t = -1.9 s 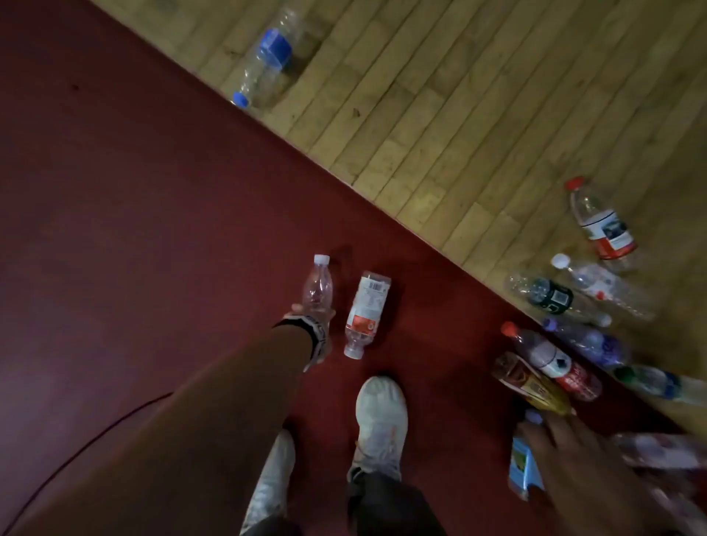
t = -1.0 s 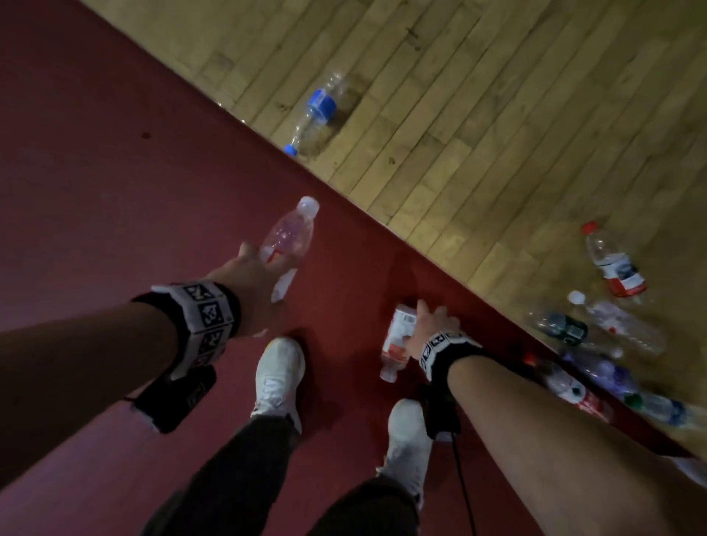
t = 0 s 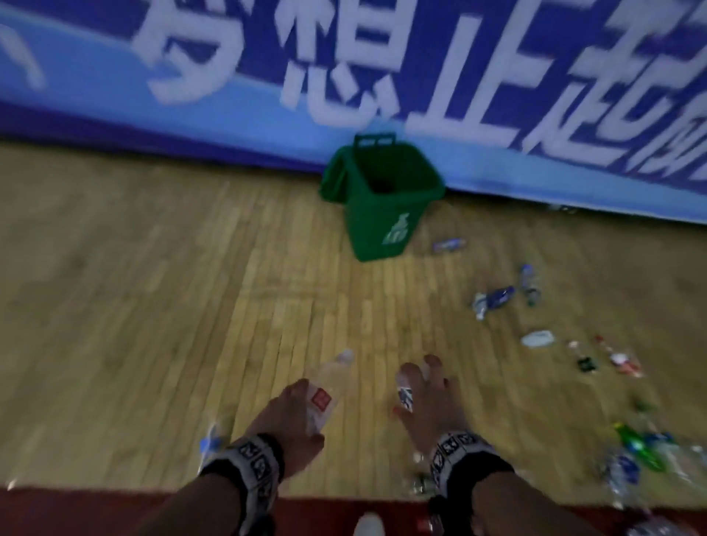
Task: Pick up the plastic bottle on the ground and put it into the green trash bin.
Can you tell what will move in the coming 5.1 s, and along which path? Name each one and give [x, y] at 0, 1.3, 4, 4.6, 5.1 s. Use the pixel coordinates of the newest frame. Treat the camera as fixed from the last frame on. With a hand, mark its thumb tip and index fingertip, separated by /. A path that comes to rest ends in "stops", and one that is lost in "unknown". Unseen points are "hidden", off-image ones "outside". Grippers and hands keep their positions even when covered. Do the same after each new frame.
clear bottle with white cap and small red label: [326, 392] [390, 107] hidden hidden hidden
bottle with white and orange label: [407, 392] [431, 124] hidden hidden hidden
clear bottle with blue cap and blue label: [210, 444] hidden [222, 465] [360, 461] [370, 449]
left hand: [325, 436]/[312, 385] [390, 111]/[378, 104] [375, 418]/[384, 417] [388, 402]/[399, 419] [395, 407]/[394, 411]
right hand: [400, 408]/[401, 370] [421, 132]/[435, 121] [242, 426]/[225, 441] [348, 442]/[348, 478] [356, 433]/[359, 466]

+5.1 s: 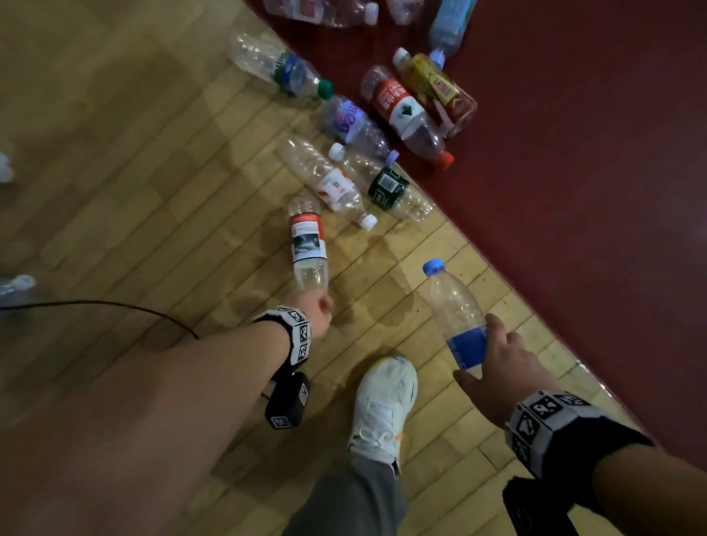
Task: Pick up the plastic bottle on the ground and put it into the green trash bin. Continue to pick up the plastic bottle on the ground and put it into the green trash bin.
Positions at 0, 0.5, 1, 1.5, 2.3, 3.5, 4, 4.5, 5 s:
red-capped bottle with red and white picture label: [308, 245] outside hidden hidden hidden hidden hidden hidden hidden
white-capped bottle with green and blue label: [13, 291] [13, 291] [13, 291] [13, 291] [13, 291] [13, 291] [13, 291] [13, 291] outside
left hand: [324, 316]/[333, 314] outside unknown

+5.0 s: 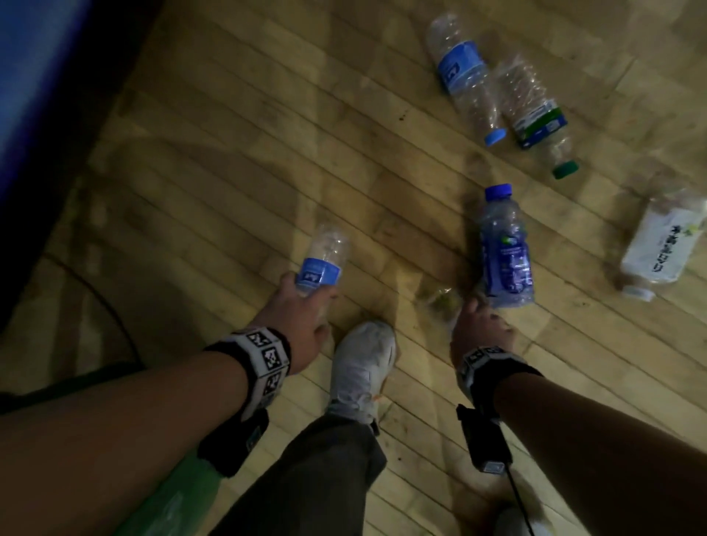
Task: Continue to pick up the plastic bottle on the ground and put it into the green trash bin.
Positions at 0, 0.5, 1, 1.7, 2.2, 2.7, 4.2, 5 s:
clear bottle with light blue label: [320, 271] [149, 219] outside hidden hidden hidden hidden hidden
white-capped bottle with green and blue label: [446, 308] [469, 381] hidden outside hidden hidden hidden hidden
clear bottle with light blue label: [466, 77] [466, 77] [466, 77] [466, 77] [466, 77] [466, 77] [410, 67] hidden
dark blue bottle with blue cap: [505, 248] [505, 248] [505, 248] [505, 248] [505, 248] [505, 248] [550, 119] hidden
right hand: [460, 330]/[473, 304] [527, 512]/[574, 324] unknown

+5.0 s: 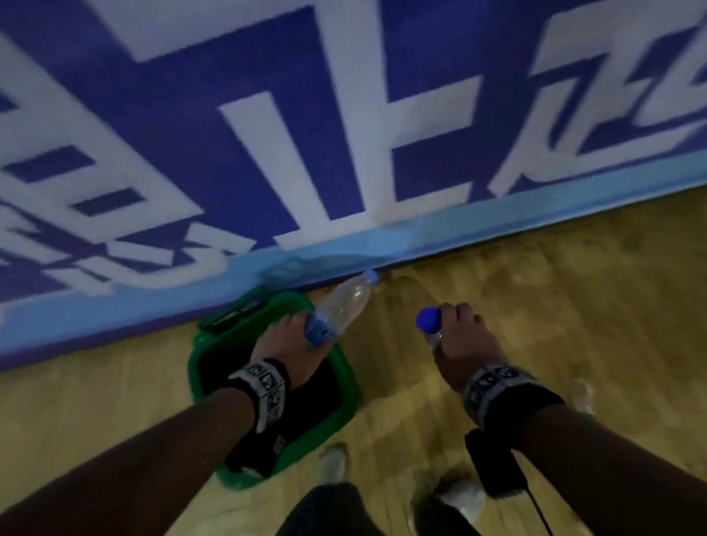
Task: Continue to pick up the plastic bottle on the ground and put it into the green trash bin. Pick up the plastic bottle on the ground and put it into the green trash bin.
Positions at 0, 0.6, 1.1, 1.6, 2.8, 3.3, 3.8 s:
dark blue bottle with blue cap: [434, 330] [228, 378] hidden hidden hidden hidden hidden
green-capped bottle with green and blue label: [583, 398] [583, 398] [583, 398] [583, 398] [584, 416] [561, 409] [582, 419]
left hand: [333, 343]/[313, 323] [169, 409]/[164, 383] [282, 354]/[295, 323] outside [603, 396]/[620, 396] [583, 400]/[579, 396] [602, 423]/[606, 407]
right hand: [429, 338]/[441, 316] [246, 383]/[237, 346] [376, 373]/[392, 330] outside outside outside [609, 525]/outside

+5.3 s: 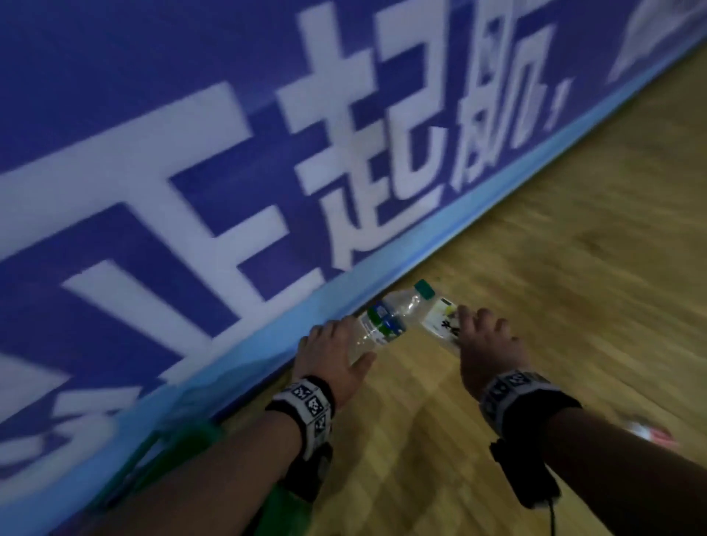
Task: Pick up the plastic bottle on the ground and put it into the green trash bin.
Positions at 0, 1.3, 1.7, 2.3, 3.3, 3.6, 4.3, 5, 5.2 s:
red-capped bottle with red and white mountain-logo label: [650, 433] [650, 433] [650, 433] [650, 433] [650, 433] [643, 427] [640, 401] outside outside
white-capped bottle with dark green label: [612, 475] [612, 475] [612, 475] [612, 475] [612, 475] [612, 475] [617, 483] outside outside
left hand: [370, 351]/[350, 318] [199, 460]/[205, 423] [472, 416]/[481, 384] [642, 364]/[650, 348] [615, 418]/[640, 426] [608, 423]/[623, 432] [601, 397]/[617, 402] outside outside
right hand: [465, 350]/[462, 307] [309, 446]/[315, 402] outside/[673, 499] outside [657, 488]/[672, 491] [638, 497]/[654, 504] [599, 465]/[610, 465] outside outside

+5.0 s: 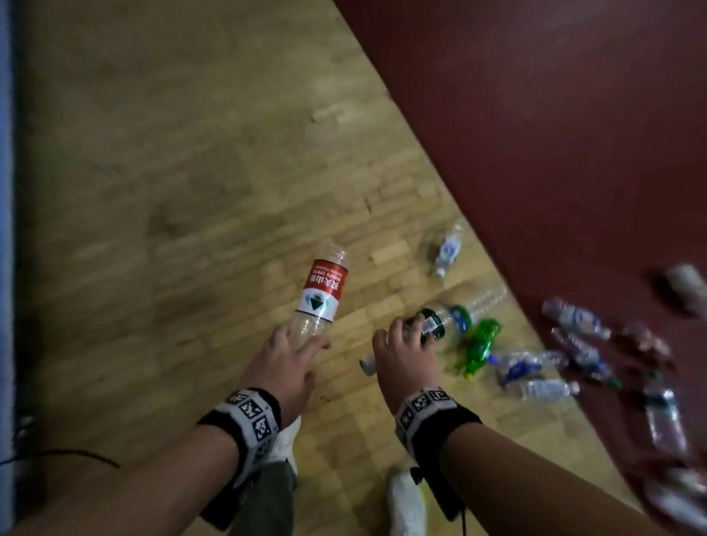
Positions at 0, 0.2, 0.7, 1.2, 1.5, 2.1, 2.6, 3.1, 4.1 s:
red-capped bottle with red and white mountain-logo label: [320, 294] [245, 293] hidden hidden hidden hidden hidden hidden hidden
white-capped bottle with dark green label: [411, 337] [387, 314] outside hidden hidden hidden hidden hidden hidden
left hand: [313, 376]/[326, 342] [266, 429]/[268, 372] unknown
right hand: [374, 354]/[385, 331] [342, 357]/[351, 319] outside unknown

